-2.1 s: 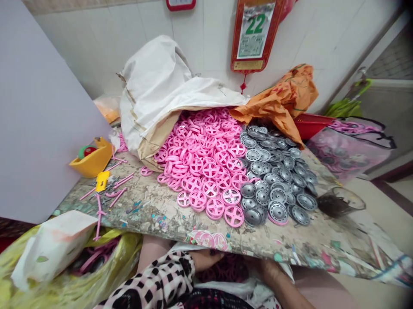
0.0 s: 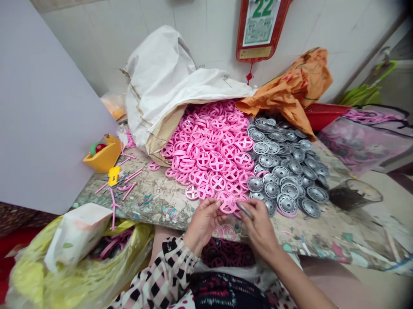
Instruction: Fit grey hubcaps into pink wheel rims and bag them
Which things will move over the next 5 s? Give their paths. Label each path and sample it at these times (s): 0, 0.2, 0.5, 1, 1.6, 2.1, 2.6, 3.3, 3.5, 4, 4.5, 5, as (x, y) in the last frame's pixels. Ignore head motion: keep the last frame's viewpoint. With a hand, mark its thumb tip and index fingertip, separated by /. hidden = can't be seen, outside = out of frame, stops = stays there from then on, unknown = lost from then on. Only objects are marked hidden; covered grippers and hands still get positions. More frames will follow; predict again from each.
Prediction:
pink wheel rim: (228, 204) (234, 207) (231, 213) (234, 215) (234, 217) hidden hidden hidden hidden hidden hidden hidden
grey hubcap: (245, 209) (240, 203) (232, 212) (233, 216) (234, 218) hidden hidden hidden hidden hidden hidden hidden
pink wheel rim: hidden hidden hidden hidden (243, 206) (243, 206) (242, 206) (235, 221) (237, 219) (234, 228) (231, 237) hidden
grey hubcap: hidden hidden (261, 210) (261, 210) (261, 210) (261, 210) (261, 210) (261, 211) (240, 216) (233, 229) (231, 236) hidden
left hand: (223, 202)/(218, 202) (230, 204)/(226, 203) (228, 206)/(227, 206) (234, 209)/(229, 209) (233, 214)/(229, 213) (227, 275)/(228, 270) unknown
right hand: (241, 211)/(236, 200) (244, 200)/(243, 192) (238, 208)/(233, 195) (236, 211)/(229, 204) (237, 220)/(232, 211) (243, 257)/(238, 248) (241, 217)/(239, 217) (265, 210)/(265, 204) (250, 218)/(247, 212) (235, 223)/(232, 218) (236, 235)/(237, 235) (235, 241)/(230, 233)

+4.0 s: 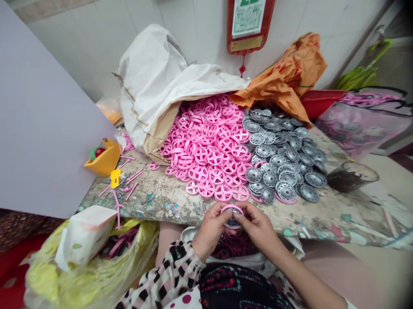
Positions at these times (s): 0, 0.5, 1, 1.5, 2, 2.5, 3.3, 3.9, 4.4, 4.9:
pink wheel rim: (223, 193) (223, 193) (223, 193) (223, 194) (226, 212) (234, 211) (231, 210) (230, 210) (231, 240) hidden
pink wheel rim: (232, 216) (230, 225) hidden hidden hidden hidden hidden hidden hidden hidden
grey hubcap: (268, 196) (268, 196) (268, 196) (268, 196) (266, 197) (239, 210) (231, 212) (230, 212) (231, 244) hidden
left hand: (234, 210)/(232, 210) (237, 232)/(233, 224) (218, 215)/(217, 212) (216, 211)/(214, 208) (226, 210)/(222, 209) (230, 208)/(231, 210) (230, 203)/(232, 205) (226, 206)/(230, 205) (227, 231)/(229, 228) (211, 206)/(204, 190)
right hand: (235, 213)/(232, 209) (236, 225)/(238, 225) (236, 231)/(231, 224) (226, 200)/(223, 199) (262, 201)/(266, 191) (255, 222)/(240, 207) (235, 204)/(231, 202) (233, 209)/(233, 196) (232, 235)/(228, 232) (249, 196)/(249, 186)

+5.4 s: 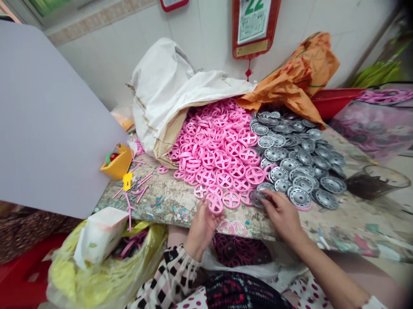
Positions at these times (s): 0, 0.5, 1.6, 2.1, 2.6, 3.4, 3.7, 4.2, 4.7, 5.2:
pink wheel rim: (214, 203) (231, 218) hidden hidden hidden hidden hidden hidden hidden hidden
grey hubcap: (259, 199) (233, 218) hidden hidden hidden hidden hidden hidden hidden hidden
pink wheel rim: (231, 199) (231, 199) (230, 202) (233, 205) (239, 214) (241, 249) hidden hidden hidden hidden
grey hubcap: (265, 190) (265, 190) (264, 190) (259, 197) (239, 213) (241, 251) hidden hidden hidden hidden
pink wheel rim: (247, 197) (247, 197) (247, 197) (247, 197) (247, 197) (247, 197) (247, 197) (248, 199) (238, 207) (237, 212)
grey hubcap: hidden hidden hidden hidden (266, 192) (266, 192) (266, 192) (263, 196) (239, 207) (237, 213)
left hand: (209, 201)/(213, 197) (230, 211)/(234, 208) (229, 212)/(230, 212) (230, 205)/(226, 209) (237, 214)/(234, 209) (237, 233)/(236, 220) (240, 213)/(246, 208) (244, 206)/(245, 207) (237, 203)/(235, 201) (239, 209)/(234, 208)
right hand: (261, 199)/(258, 191) (238, 217)/(235, 204) (259, 194)/(262, 185) (253, 203)/(254, 185) (237, 220)/(235, 196) (247, 239)/(243, 233) (266, 200)/(263, 194) (268, 196)/(263, 188) (242, 207)/(241, 196) (240, 209)/(239, 203)

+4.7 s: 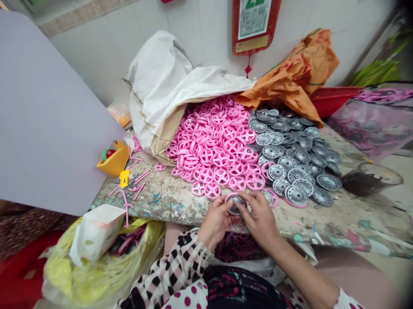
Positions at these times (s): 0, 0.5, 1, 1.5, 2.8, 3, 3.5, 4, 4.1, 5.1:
pink wheel rim: (235, 204) (234, 208) (234, 241) hidden hidden hidden hidden hidden hidden hidden
grey hubcap: (236, 204) (234, 210) (234, 245) hidden hidden hidden hidden hidden hidden hidden
pink wheel rim: (270, 197) (270, 197) (270, 197) (263, 205) (239, 218) (238, 244) hidden hidden hidden hidden
grey hubcap: (267, 197) (267, 197) (267, 197) (267, 200) (239, 221) (238, 246) hidden hidden hidden hidden
pink wheel rim: (212, 191) (212, 191) (212, 191) (212, 191) (212, 191) (212, 191) (211, 190) (230, 201) (236, 204) (239, 211)
grey hubcap: hidden hidden hidden (281, 187) (281, 187) (281, 187) (293, 193) (277, 191) (248, 203) (239, 213)
left hand: (234, 200)/(232, 198) (236, 206)/(231, 205) (237, 251)/(233, 233) (243, 221)/(249, 220) (242, 217)/(235, 212) (223, 211)/(222, 202) (211, 193)/(205, 187) (231, 202)/(226, 200) (238, 204)/(234, 202) (241, 211)/(237, 207)
right hand: (239, 204)/(238, 193) (237, 206)/(236, 200) (246, 223)/(243, 216) (272, 207)/(267, 199) (242, 220)/(239, 213) (243, 239)/(237, 229) (288, 195)/(301, 187) (279, 192)/(283, 188) (254, 201)/(255, 196) (241, 209)/(238, 202)

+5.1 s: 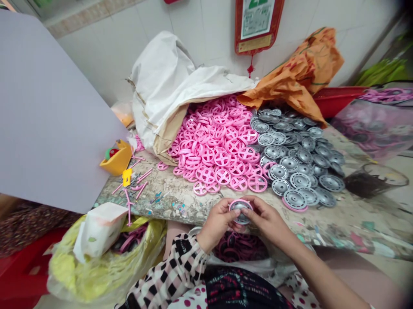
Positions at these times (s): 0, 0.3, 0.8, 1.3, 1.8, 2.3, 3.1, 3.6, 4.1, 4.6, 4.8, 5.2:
pink wheel rim: (241, 210) (242, 203) (240, 215) (236, 245) hidden hidden hidden hidden hidden hidden hidden hidden
grey hubcap: (241, 212) (242, 203) (239, 218) hidden hidden hidden hidden hidden hidden hidden hidden hidden
pink wheel rim: (214, 186) (214, 186) (214, 186) (214, 186) (216, 191) (229, 200) (229, 203) (232, 209) (237, 250) hidden hidden hidden
grey hubcap: (295, 199) (295, 199) (295, 199) (295, 199) (293, 196) (269, 204) (238, 203) (231, 211) hidden hidden hidden hidden
pink wheel rim: hidden hidden hidden hidden hidden (212, 187) (212, 187) (212, 187) (212, 187) (213, 188) (218, 193) (230, 209)
grey hubcap: hidden hidden hidden hidden hidden (279, 189) (279, 189) (279, 189) (279, 189) (276, 191) (263, 192) (230, 211)
left hand: (242, 210)/(239, 207) (244, 211)/(241, 202) (236, 211)/(241, 207) (213, 203)/(216, 195) (215, 200)/(218, 200) (222, 199)/(222, 200) (225, 202)/(222, 202) (232, 207)/(226, 206) (210, 193)/(209, 196) (211, 191)/(210, 193) (217, 196)/(212, 198) (232, 207)/(229, 203)
right hand: (243, 209)/(240, 202) (245, 203)/(246, 197) (240, 211)/(237, 204) (241, 240)/(236, 231) (288, 201)/(294, 192) (269, 208)/(261, 199) (244, 200)/(249, 201) (235, 205)/(233, 201) (255, 212)/(254, 203) (276, 191)/(276, 184) (265, 192)/(266, 184) (236, 210)/(233, 199)

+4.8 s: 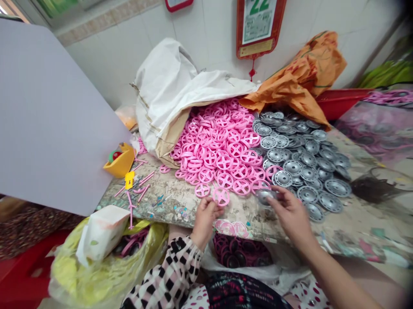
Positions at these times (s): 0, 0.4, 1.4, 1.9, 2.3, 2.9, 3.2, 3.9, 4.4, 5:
pink wheel rim: (221, 197) (232, 214) hidden hidden hidden hidden hidden hidden hidden hidden
grey hubcap: (267, 197) (233, 215) hidden hidden hidden hidden hidden hidden hidden hidden
pink wheel rim: (203, 191) (203, 191) (202, 190) (218, 200) (225, 204) (229, 206) (238, 212) (238, 217) hidden hidden
grey hubcap: hidden (285, 196) (285, 196) (285, 196) (278, 198) (275, 206) (239, 212) (237, 221) hidden hidden
pink wheel rim: (293, 207) (293, 207) (293, 207) (262, 204) (254, 207) (254, 207) (254, 207) (254, 207) (254, 207) (245, 211)
left hand: (219, 200)/(214, 202) (234, 211)/(232, 207) (203, 199)/(204, 194) (215, 207)/(217, 208) (220, 204)/(217, 206) (221, 205)/(223, 205) (233, 207)/(230, 207) (239, 211)/(233, 210) (228, 217)/(226, 219) (239, 213)/(237, 212)
right hand: (268, 197)/(269, 188) (239, 214)/(235, 203) (265, 222)/(261, 211) (262, 220)/(253, 210) (276, 200)/(284, 196) (276, 201)/(279, 195) (245, 208)/(243, 200) (241, 215)/(239, 208) (253, 227)/(248, 225) (277, 198)/(276, 192)

